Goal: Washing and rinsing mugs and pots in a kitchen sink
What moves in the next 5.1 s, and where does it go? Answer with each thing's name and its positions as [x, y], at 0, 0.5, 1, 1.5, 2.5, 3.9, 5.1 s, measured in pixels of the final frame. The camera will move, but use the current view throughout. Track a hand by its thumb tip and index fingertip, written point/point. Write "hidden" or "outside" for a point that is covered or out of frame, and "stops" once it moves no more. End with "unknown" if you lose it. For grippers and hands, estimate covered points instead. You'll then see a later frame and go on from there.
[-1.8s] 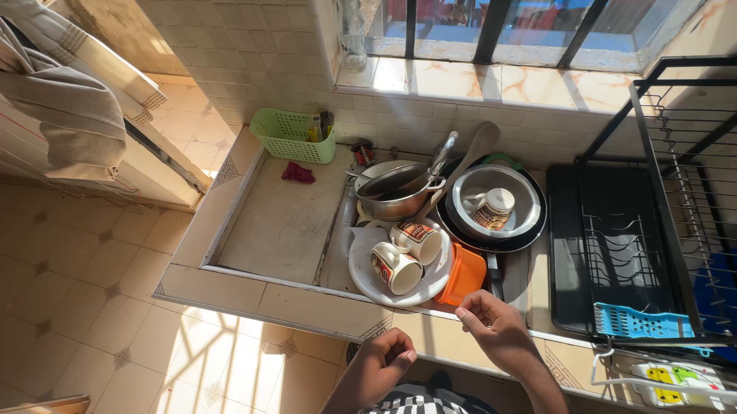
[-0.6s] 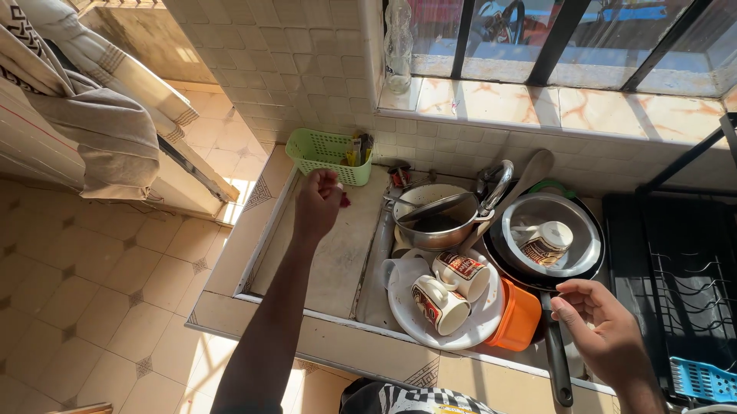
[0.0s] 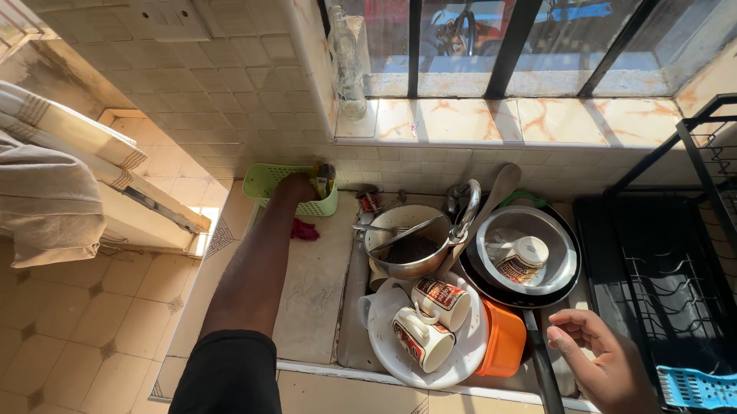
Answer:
tan bar of soap: [320, 182] [316, 181] [370, 239] [465, 341] [455, 341] [522, 340] [530, 351]
round metal pot lid: [407, 235] [407, 235] [407, 235] [407, 235] [407, 235] [407, 235] [426, 240]
left hand: [325, 194]/[315, 186] [324, 199]/[307, 190] [281, 166]/[267, 159] [465, 360]/[466, 317] [408, 303]/[416, 306] [379, 258]/[372, 258] [426, 261]/[422, 235]
right hand: [554, 335]/[551, 324] [555, 337]/[550, 325] [541, 331]/[537, 318] [466, 314]/[446, 293] [460, 318]/[447, 320] [526, 313]/[518, 316] [534, 324]/[524, 326]

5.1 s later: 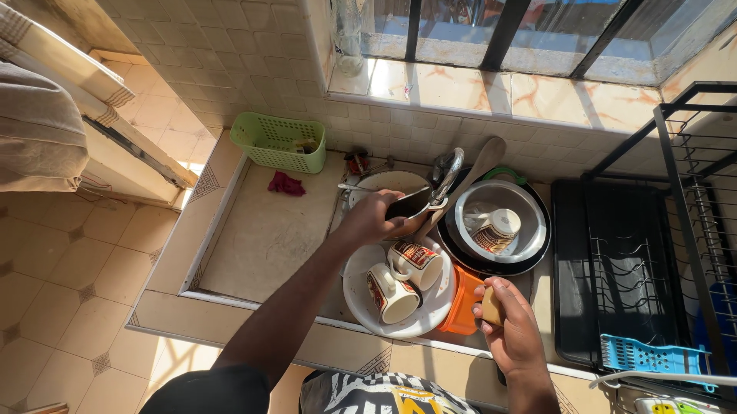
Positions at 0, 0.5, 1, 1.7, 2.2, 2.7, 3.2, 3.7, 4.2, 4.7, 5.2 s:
tan bar of soap: [491, 307] [493, 307] [488, 306] [483, 303] [479, 300] [489, 303] [496, 312] [491, 313] [453, 304] [399, 298] [390, 336]
magenta scrubbing cloth: [286, 184] [286, 184] [286, 184] [286, 184] [286, 184] [286, 184] [265, 209] [241, 237] [214, 269] [353, 344] [363, 372]
two-handled metal pot: [395, 201] [391, 205] [389, 202] [299, 219] [308, 207] stops
round metal pot lid: [408, 204] [391, 200] [388, 200] [299, 220] [309, 207] stops
left hand: [404, 221]/[403, 197] [354, 200]/[338, 202] [347, 203]/[342, 209] [257, 236]/[257, 236] [259, 240]/[257, 240] [246, 200]/[243, 198] [271, 197]/[275, 180] [264, 204]/[270, 188] [209, 269]/[220, 275] [337, 321]/[348, 314] [364, 350]/[370, 335]
right hand: [496, 282]/[488, 284] [498, 282]/[490, 285] [492, 282]/[483, 286] [485, 278]/[477, 280] [481, 275]/[473, 278] [493, 277]/[484, 280] [502, 288]/[491, 289] [494, 289]/[484, 291] [449, 284]/[444, 280] [381, 307]/[391, 293] [370, 347]/[372, 332]

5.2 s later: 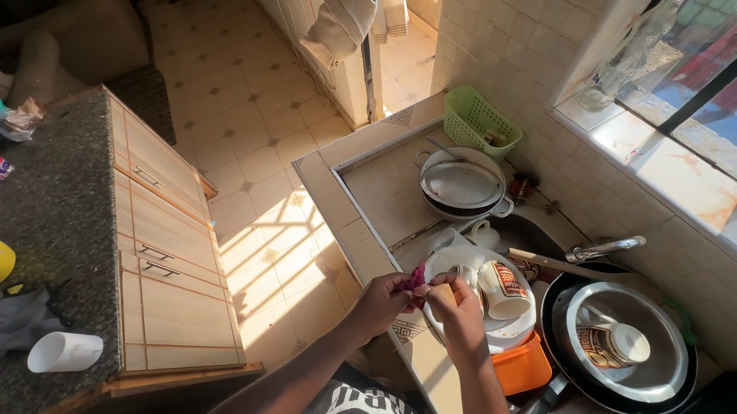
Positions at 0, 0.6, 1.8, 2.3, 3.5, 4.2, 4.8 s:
tan bar of soap: [442, 299] [511, 309] [510, 325] hidden hidden hidden [556, 291]
magenta scrubbing cloth: [415, 282] [476, 278] [505, 282] [505, 288] [547, 264] [552, 266] [559, 271]
left hand: [416, 290]/[427, 287] [462, 284]/[473, 282] [519, 270]/[516, 274] [516, 270]/[509, 273] [594, 249]/[583, 251] [568, 247]/[563, 248] [574, 281]/[563, 290]
right hand: [423, 290]/[432, 285] [518, 284]/[517, 284] [520, 301]/[528, 298] [530, 306]/[545, 307] [559, 266]/[558, 269] [569, 263]/[567, 265] [578, 262]/[574, 265]

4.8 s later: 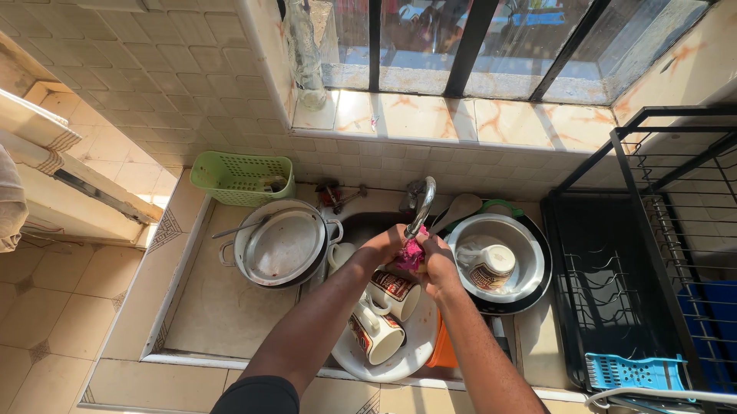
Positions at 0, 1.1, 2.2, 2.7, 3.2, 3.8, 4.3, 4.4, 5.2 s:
tan bar of soap: [424, 266] hidden [398, 240] [393, 236] [390, 240] [385, 240] hidden hidden hidden
magenta scrubbing cloth: [412, 252] [398, 244] [407, 239] [403, 233] [402, 238] [430, 237] [402, 225] [400, 228] [403, 238]
left hand: [423, 238]/[423, 250] [393, 236]/[397, 232] [392, 223]/[397, 227] [398, 218]/[400, 227] [394, 221]/[403, 227] [384, 225]/[387, 228] [399, 226]/[400, 223] stops
right hand: [415, 232]/[415, 236] [402, 233]/[401, 234] [388, 248]/[404, 208] [403, 240]/[405, 231] [382, 248]/[398, 225] [431, 237]/[428, 233] [386, 220]/[387, 226] [384, 229]/[384, 227] [390, 242]/[386, 247]

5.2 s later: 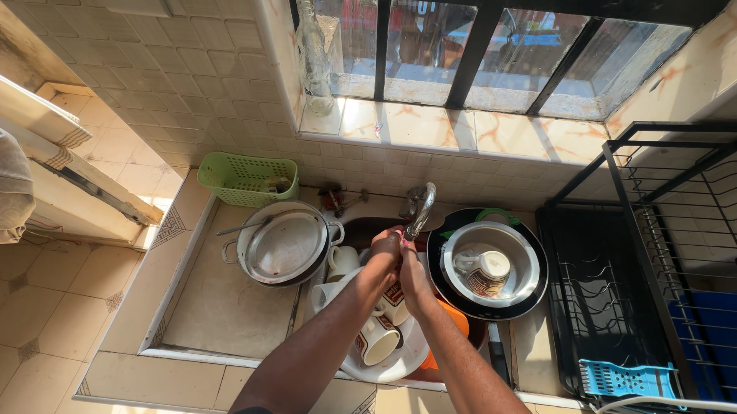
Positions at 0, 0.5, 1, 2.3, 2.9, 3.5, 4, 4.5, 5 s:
right hand: [393, 240]/[387, 246] [395, 224]/[390, 238] [402, 242]/[401, 232] [397, 249]/[385, 247] [438, 310]/[428, 303] [446, 334]/[437, 324] [389, 258]/[384, 251] [386, 252]/[381, 244] [399, 229]/[402, 228]

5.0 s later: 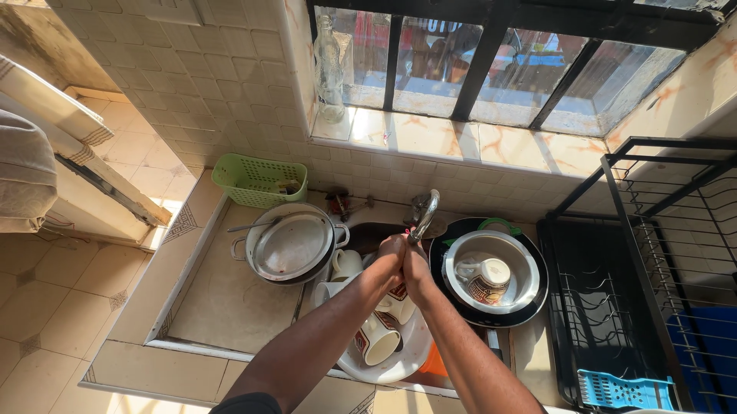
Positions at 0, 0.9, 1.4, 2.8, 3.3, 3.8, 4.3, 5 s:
right hand: [400, 230]/[403, 230] [385, 258]/[386, 246] [400, 220]/[405, 217] [399, 244]/[404, 239] [401, 217]/[405, 216] [400, 236]/[405, 234] [400, 227]/[404, 227] [387, 242]/[387, 235]

